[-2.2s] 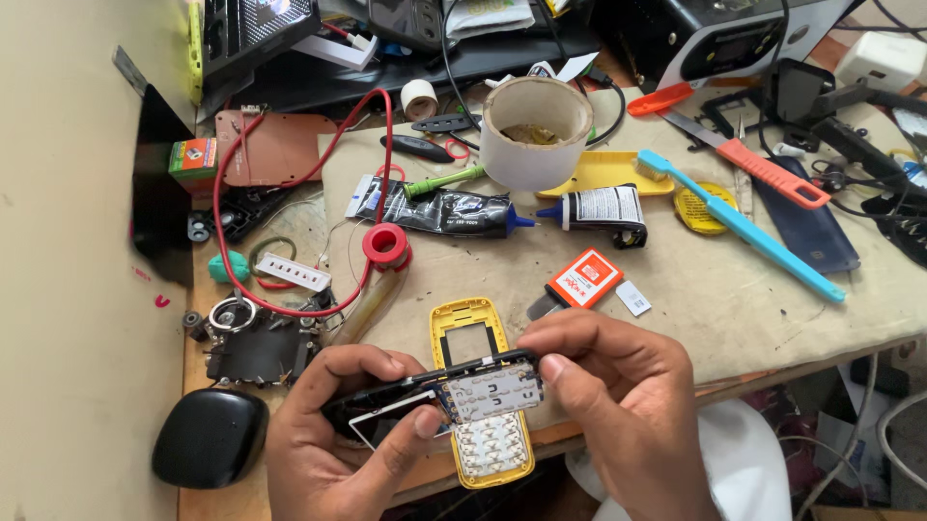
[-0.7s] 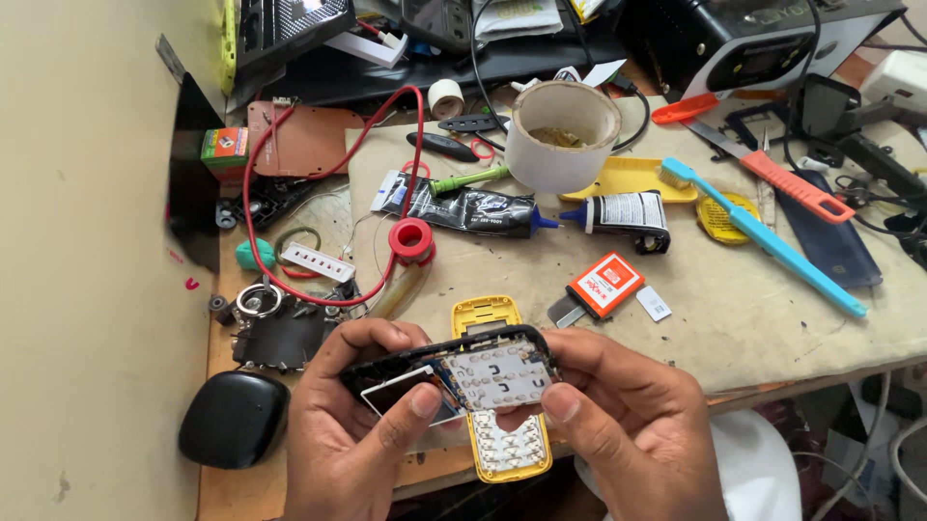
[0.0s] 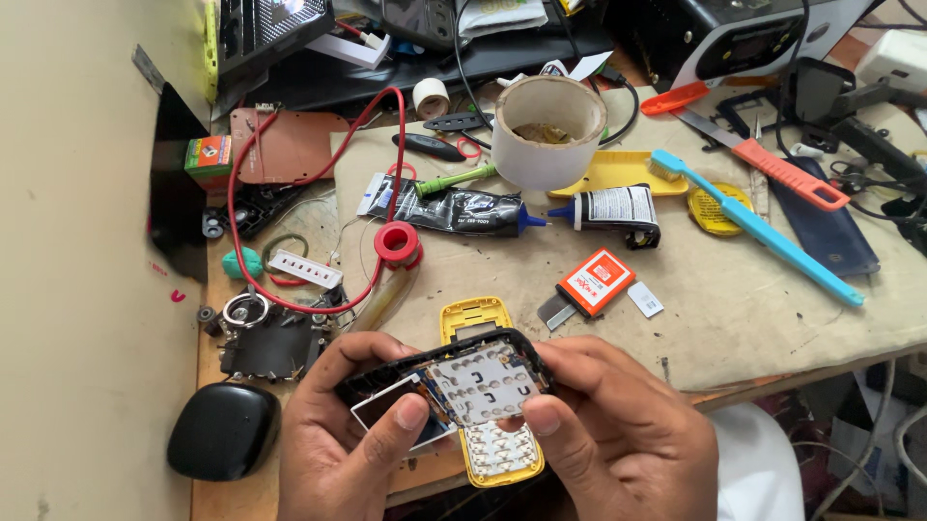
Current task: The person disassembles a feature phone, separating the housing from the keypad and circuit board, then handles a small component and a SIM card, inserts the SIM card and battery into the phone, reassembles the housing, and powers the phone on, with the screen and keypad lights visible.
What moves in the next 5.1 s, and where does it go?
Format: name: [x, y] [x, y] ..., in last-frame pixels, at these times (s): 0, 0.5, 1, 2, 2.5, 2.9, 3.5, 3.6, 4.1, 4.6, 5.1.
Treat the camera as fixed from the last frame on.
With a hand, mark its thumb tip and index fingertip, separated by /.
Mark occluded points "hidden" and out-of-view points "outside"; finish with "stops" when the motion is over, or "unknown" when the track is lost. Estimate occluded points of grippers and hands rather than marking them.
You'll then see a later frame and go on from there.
black feature phone body with screen and circuit board: [443, 388] [451, 382] [457, 371] [465, 364] [474, 360] [480, 365] [485, 358] [483, 357] [486, 351] [491, 360] [498, 362]
left hand: [416, 399]/[408, 359] [471, 445]/[415, 339] [472, 406]/[434, 334] [492, 406]/[447, 316] [510, 393]/[478, 319] [524, 385]/[484, 323] [510, 390]/[504, 315] [518, 386]/[513, 319] [522, 371]/[533, 356] [515, 357]/[523, 343] [524, 366]/[526, 336]
right hand: [535, 402]/[528, 351] [546, 372]/[524, 335] [554, 342]/[539, 287] [542, 379]/[538, 316] [550, 374]/[537, 325] [535, 369]/[532, 323] [544, 364]/[535, 336] [551, 353]/[535, 340] [555, 344]/[542, 336] [573, 353]/[552, 327] [571, 360]/[567, 341]

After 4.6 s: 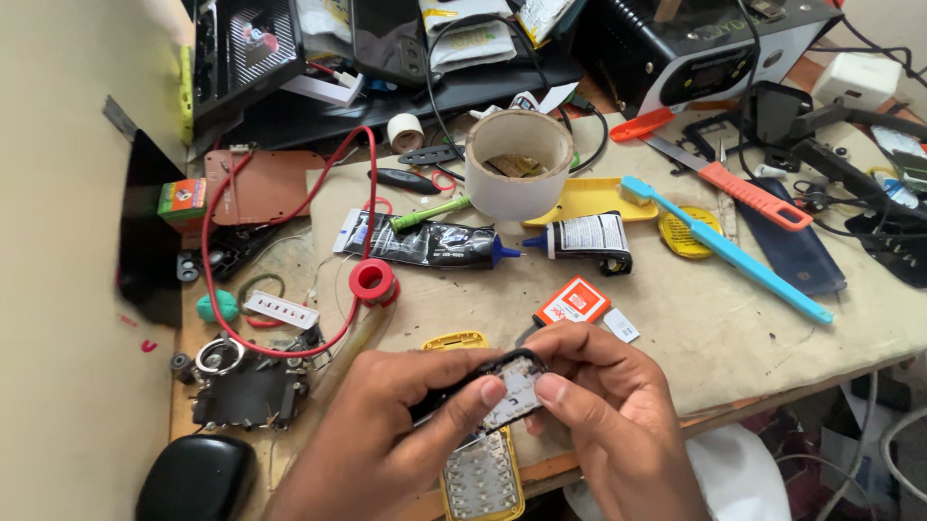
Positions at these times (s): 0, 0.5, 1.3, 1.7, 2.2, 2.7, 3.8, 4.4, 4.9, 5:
black feature phone body with screen and circuit board: [471, 395] [477, 397] [482, 401] [471, 392] [482, 395] [494, 391] [492, 391] [507, 400] [492, 415] [493, 415]
left hand: [494, 392]/[502, 376] [501, 402]/[504, 369] [515, 398]/[504, 379] [491, 402]/[488, 373] [497, 406]/[497, 381] [506, 394]/[500, 370] [503, 384]/[499, 366] [505, 395]/[516, 369] [489, 381]/[496, 382] [489, 382]/[496, 382]
right hand: [552, 383]/[531, 357] [551, 392]/[546, 371] [544, 396]/[547, 378] [553, 377]/[542, 346] [552, 383]/[536, 357] [555, 380]/[545, 359] [564, 374]/[539, 334] [586, 351]/[561, 334] [583, 388]/[526, 340] [579, 395]/[520, 339]

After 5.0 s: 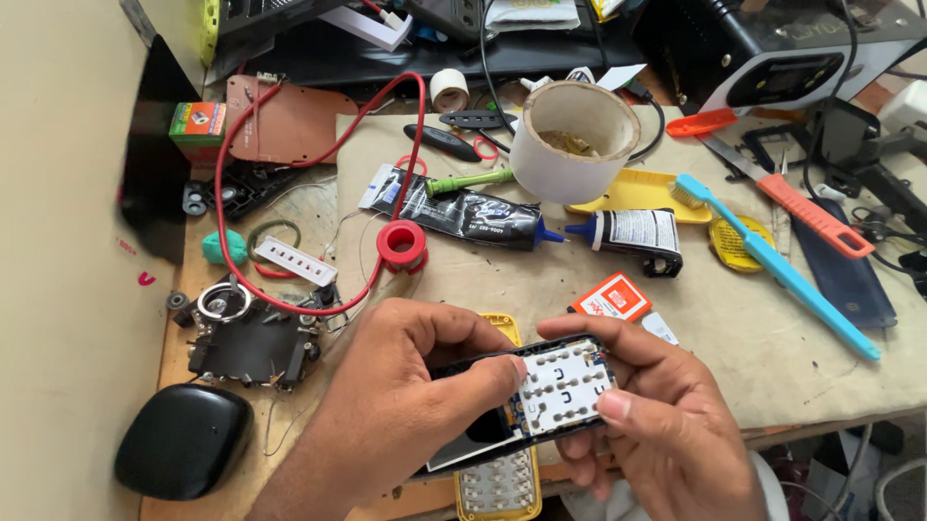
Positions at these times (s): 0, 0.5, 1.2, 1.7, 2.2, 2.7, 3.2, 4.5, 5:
black feature phone body with screen and circuit board: [511, 407] [508, 400] [507, 355] [511, 356] [537, 344] [539, 353] [483, 279] [425, 325] [434, 323]
orange phone battery: [611, 301] [611, 301] [611, 301] [611, 301] [611, 301] [611, 301] [611, 301] [466, 372] [454, 344]
left hand: [514, 371]/[518, 372] [516, 363]/[519, 366] [492, 356]/[495, 278] [496, 358]/[496, 277] [485, 331]/[501, 259] [499, 341]/[506, 271] [473, 288]/[428, 198] [360, 284]/[455, 270] [374, 282]/[451, 275]
right hand: [611, 399]/[546, 331] [602, 401]/[551, 338] [612, 359]/[559, 332] [617, 359]/[567, 334] [594, 386]/[537, 334] [593, 392]/[522, 352] [508, 328]/[490, 272] [517, 359]/[496, 319] [479, 333]/[463, 286]

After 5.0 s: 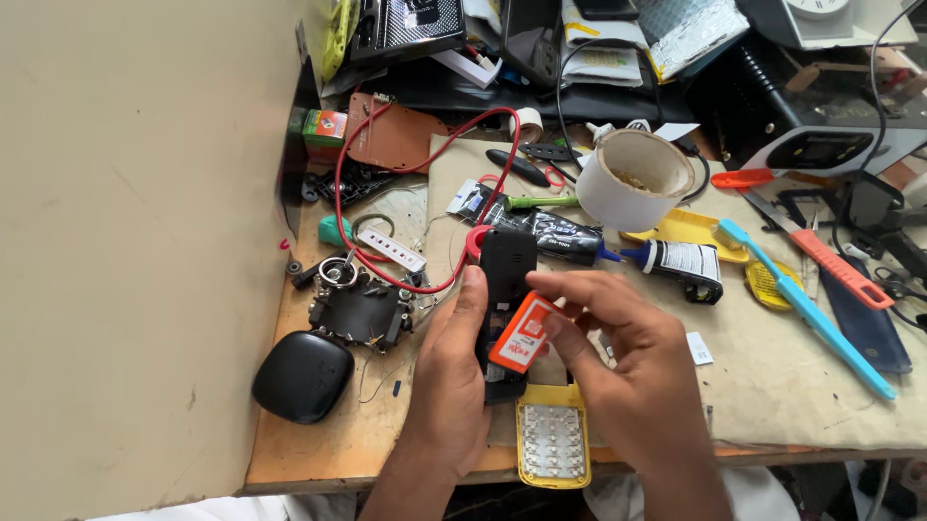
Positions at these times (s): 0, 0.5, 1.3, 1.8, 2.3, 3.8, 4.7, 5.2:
orange phone battery: [526, 331] [564, 338] [711, 326] [744, 335] [749, 340] stops
white SIM card: [698, 347] [698, 347] [696, 349] [695, 350] [596, 358] [491, 341] [489, 343] [481, 347]
left hand: [461, 272]/[522, 276] [465, 271]/[542, 286] [456, 268]/[531, 274] [443, 270]/[516, 272] [437, 268]/[511, 262] [439, 267]/[516, 274] [443, 269]/[525, 283] [442, 266]/[525, 287]
right hand: [544, 327]/[535, 285] [597, 325]/[579, 308] [743, 313]/[759, 283] [695, 368]/[697, 329] [599, 388]/[601, 359] [507, 362]/[504, 346] [504, 368]/[496, 324] [498, 367]/[482, 327]

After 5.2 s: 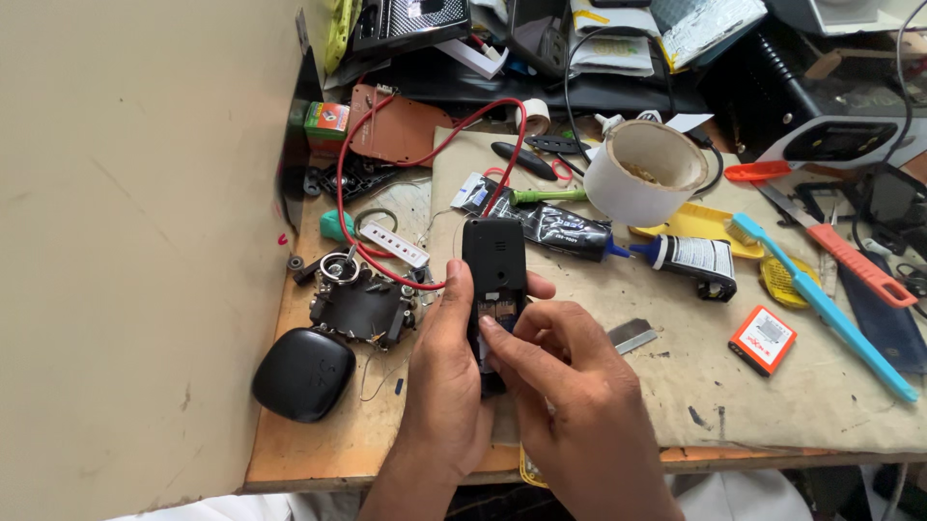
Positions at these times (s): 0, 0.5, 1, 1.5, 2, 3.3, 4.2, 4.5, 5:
black feature phone body with screen and circuit board: [495, 301] [489, 304] [488, 302] [485, 302] [489, 302] [505, 295] [549, 346] [550, 341] [545, 350]
left hand: [446, 262]/[531, 284] [437, 263]/[522, 278] [439, 265]/[522, 286] [436, 270]/[510, 275] [441, 264]/[520, 283] [439, 251]/[537, 246] [536, 313]/[527, 262] [549, 311]/[558, 274] [561, 299]/[569, 299]
right hand: [502, 365]/[486, 324] [499, 372]/[484, 327] [499, 376]/[483, 326] [493, 376]/[479, 328] [497, 365]/[489, 328] [523, 367]/[507, 334] [585, 323]/[579, 290] [619, 306]/[583, 280] [614, 299]/[580, 309]

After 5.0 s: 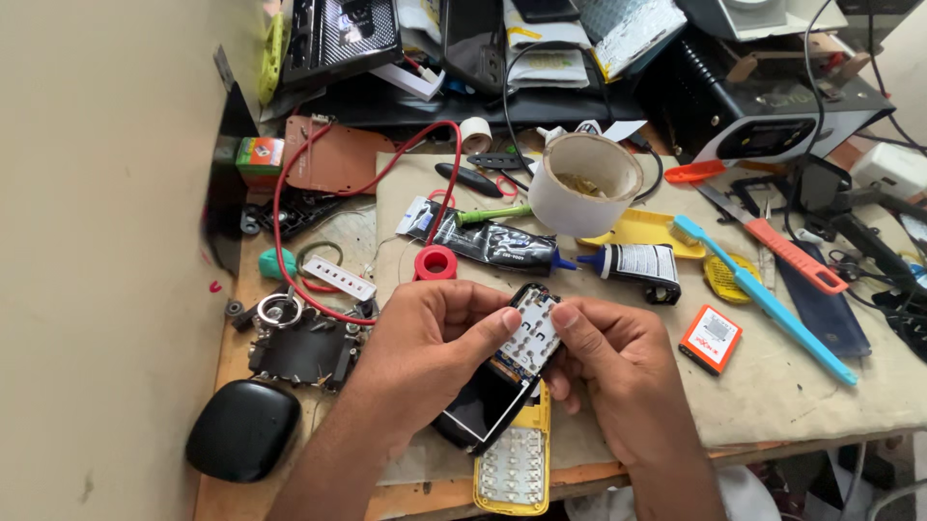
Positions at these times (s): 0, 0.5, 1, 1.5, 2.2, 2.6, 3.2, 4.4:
black feature phone body with screen and circuit board: [503, 370] [507, 377] [494, 385] [511, 349] [466, 292] [450, 353] [451, 329] [395, 384]
white SIM card: hidden hidden hidden hidden [504, 354] [505, 358] [529, 317] [550, 318]
left hand: [512, 319]/[523, 316] [521, 330]/[525, 325] [535, 317]/[534, 320] [516, 325]/[522, 323] [441, 260]/[464, 269] [440, 299]/[460, 287] [487, 354]/[435, 287] [517, 385]/[505, 360]
right hand: [565, 313]/[535, 325] [571, 325]/[539, 334] [558, 336]/[526, 334] [570, 323]/[543, 310] [530, 371]/[523, 334] [509, 373]/[503, 347] [536, 314]/[537, 310] [558, 312]/[554, 315]

